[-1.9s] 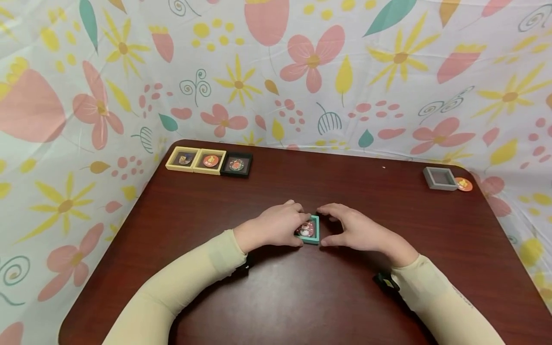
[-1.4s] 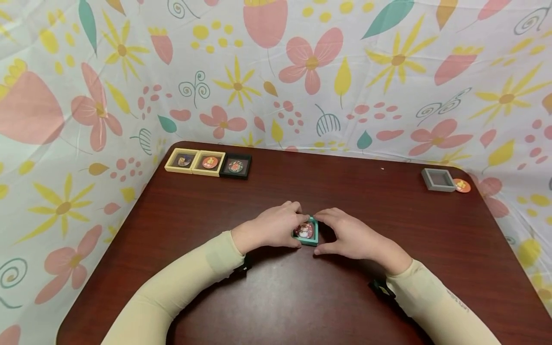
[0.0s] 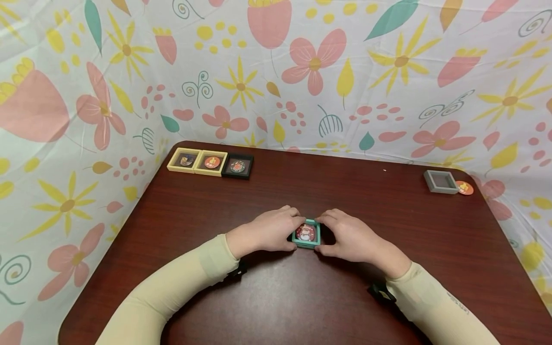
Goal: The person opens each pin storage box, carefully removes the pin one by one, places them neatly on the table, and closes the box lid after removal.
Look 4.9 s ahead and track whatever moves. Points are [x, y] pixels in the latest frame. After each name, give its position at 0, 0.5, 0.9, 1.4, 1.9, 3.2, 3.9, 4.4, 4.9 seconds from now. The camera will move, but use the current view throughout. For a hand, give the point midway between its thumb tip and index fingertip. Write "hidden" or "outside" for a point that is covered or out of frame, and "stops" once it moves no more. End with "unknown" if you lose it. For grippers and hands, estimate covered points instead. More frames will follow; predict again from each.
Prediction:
left hand: [309, 235] [311, 233] [312, 229] [314, 225] stops
right hand: [325, 235] [324, 231] [328, 225] [333, 221] [332, 218] [316, 239] stops

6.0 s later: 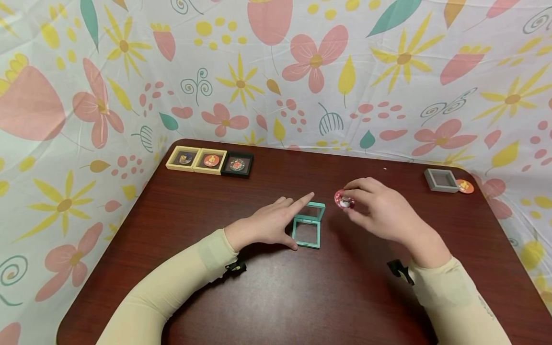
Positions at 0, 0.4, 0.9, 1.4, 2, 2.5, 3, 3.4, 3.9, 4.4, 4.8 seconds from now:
red and white round pin: [344, 199] [369, 189] [396, 188] [407, 181] [414, 176] stops
right hand: [353, 204] [377, 193] [403, 190] [416, 184] [424, 178] [424, 176] [393, 173] [359, 188] [338, 203] [334, 207] [332, 208]

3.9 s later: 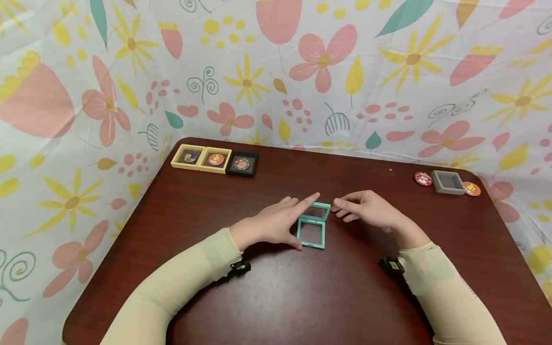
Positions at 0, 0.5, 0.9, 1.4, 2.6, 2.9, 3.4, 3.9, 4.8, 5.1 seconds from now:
left hand: [320, 222] [321, 222] [320, 222] [321, 222] [320, 225] [316, 231] [317, 231] [315, 232] [315, 232] [303, 211]
right hand: [343, 204] [340, 207] [338, 208] [337, 208] [331, 228] [329, 231] [328, 234] [329, 235] [323, 233] [323, 234]

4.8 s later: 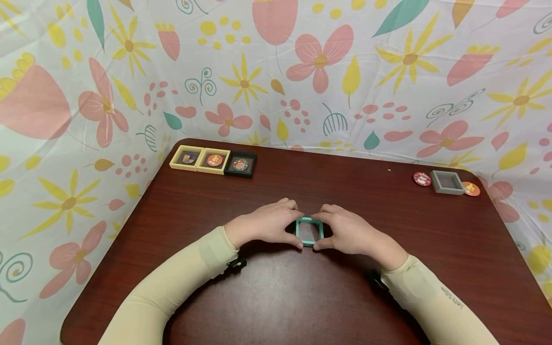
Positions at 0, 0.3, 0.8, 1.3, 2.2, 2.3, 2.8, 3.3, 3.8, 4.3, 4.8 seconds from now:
teal pin storage box: [310, 231] [309, 232] [309, 232] [309, 232] [310, 231] [311, 232] [341, 205] [389, 180] [395, 175] stops
left hand: [313, 233] [300, 211] [263, 165] [256, 164] stops
right hand: [321, 234] [321, 234] [321, 234] [322, 234] [323, 234] [323, 233] [353, 206] [401, 180] [410, 175] stops

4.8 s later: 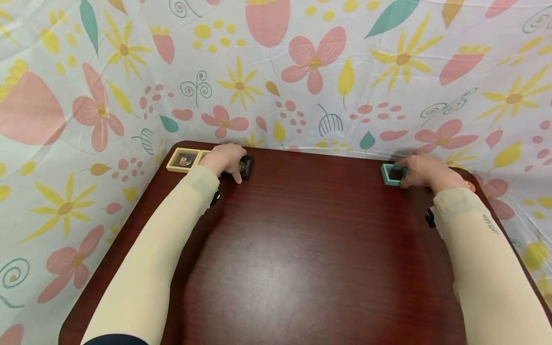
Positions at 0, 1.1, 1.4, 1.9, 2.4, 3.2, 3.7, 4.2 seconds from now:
black pin storage box: [242, 167] [297, 211] [303, 224] [309, 234] stops
left hand: [253, 168] [308, 216] [314, 228] [322, 239] [325, 241] [309, 236] stops

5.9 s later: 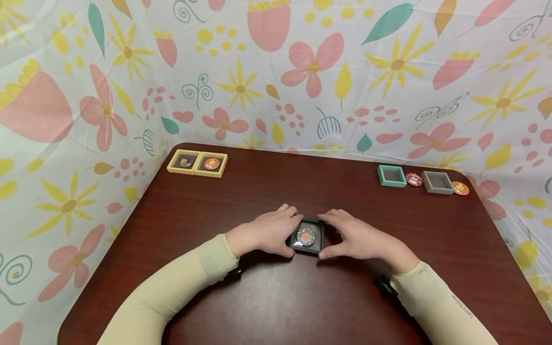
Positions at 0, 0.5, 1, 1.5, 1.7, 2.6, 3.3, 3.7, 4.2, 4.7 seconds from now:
right hand: [327, 234] [324, 238] [326, 240] [325, 239] [325, 239] [325, 236] [325, 230] [328, 223] [330, 219] [331, 214]

